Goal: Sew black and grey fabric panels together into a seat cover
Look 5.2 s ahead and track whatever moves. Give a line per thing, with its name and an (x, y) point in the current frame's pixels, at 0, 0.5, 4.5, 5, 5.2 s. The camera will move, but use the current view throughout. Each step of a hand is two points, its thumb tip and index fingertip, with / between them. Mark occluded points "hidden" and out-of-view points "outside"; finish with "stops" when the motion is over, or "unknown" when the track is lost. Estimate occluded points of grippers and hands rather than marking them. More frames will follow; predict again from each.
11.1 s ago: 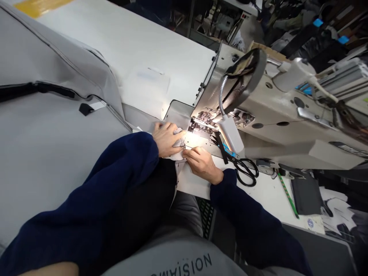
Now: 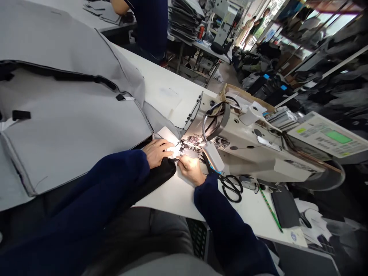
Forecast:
grey and black fabric seat cover: (81, 130) (64, 147) hidden (151, 178) (98, 183)
left hand: (160, 154)/(173, 154) (174, 174)/(169, 168) unknown
right hand: (180, 161)/(177, 162) (178, 164)/(171, 161) outside/(366, 240) (161, 234)/(157, 206) (157, 201)/(147, 182)

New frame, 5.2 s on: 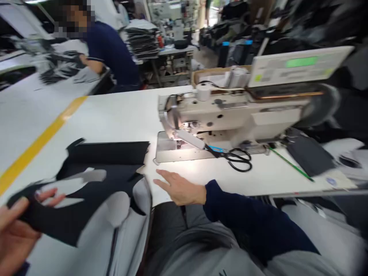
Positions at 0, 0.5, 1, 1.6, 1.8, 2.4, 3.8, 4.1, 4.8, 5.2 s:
grey and black fabric seat cover: (113, 192) (59, 226) (69, 215) (81, 213) (79, 212) (83, 210) (95, 207) (108, 202) (118, 198) (118, 198)
right hand: (170, 195)/(154, 181) (145, 197)/(135, 193) (148, 162)/(144, 161) unknown

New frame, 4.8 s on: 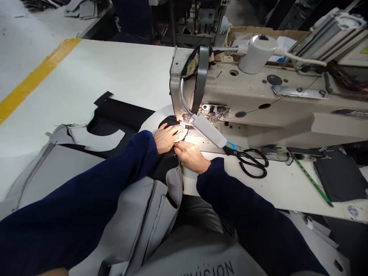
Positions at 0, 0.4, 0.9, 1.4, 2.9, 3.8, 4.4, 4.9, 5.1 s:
grey and black fabric seat cover: (109, 176) (109, 178) (109, 170) (108, 170) (97, 170) (96, 143) (94, 139) (83, 143) (90, 147)
left hand: (175, 140)/(185, 132) (177, 143)/(180, 141) (177, 139)/(183, 137) (179, 143)/(180, 143) (152, 144)/(164, 136) (180, 144)/(184, 141) (173, 153)/(156, 155) (184, 160)/(179, 163) (182, 162)/(176, 170)
right hand: (178, 151)/(176, 153) (179, 158)/(178, 159) (186, 147)/(184, 149) (187, 155)/(183, 159) (187, 145)/(183, 139) (188, 151)/(184, 144) (184, 178)/(185, 157) (162, 177)/(156, 176) (184, 176)/(182, 174)

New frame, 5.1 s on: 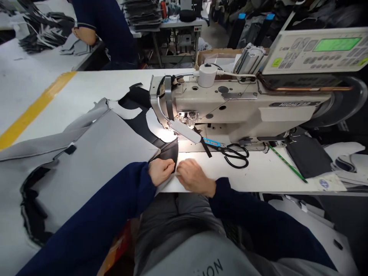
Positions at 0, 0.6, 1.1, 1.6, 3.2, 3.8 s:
grey and black fabric seat cover: (92, 157) (99, 145) (101, 141) (101, 143) (99, 140) (101, 138)
left hand: (173, 162)/(169, 170) (155, 146)/(158, 141) (171, 144)/(171, 146) (171, 146)/(170, 148) unknown
right hand: (177, 174)/(175, 173) (171, 152)/(171, 153) (173, 154)/(169, 153) (191, 134)/(194, 134) (172, 151)/(171, 151) (169, 155)/(168, 152)

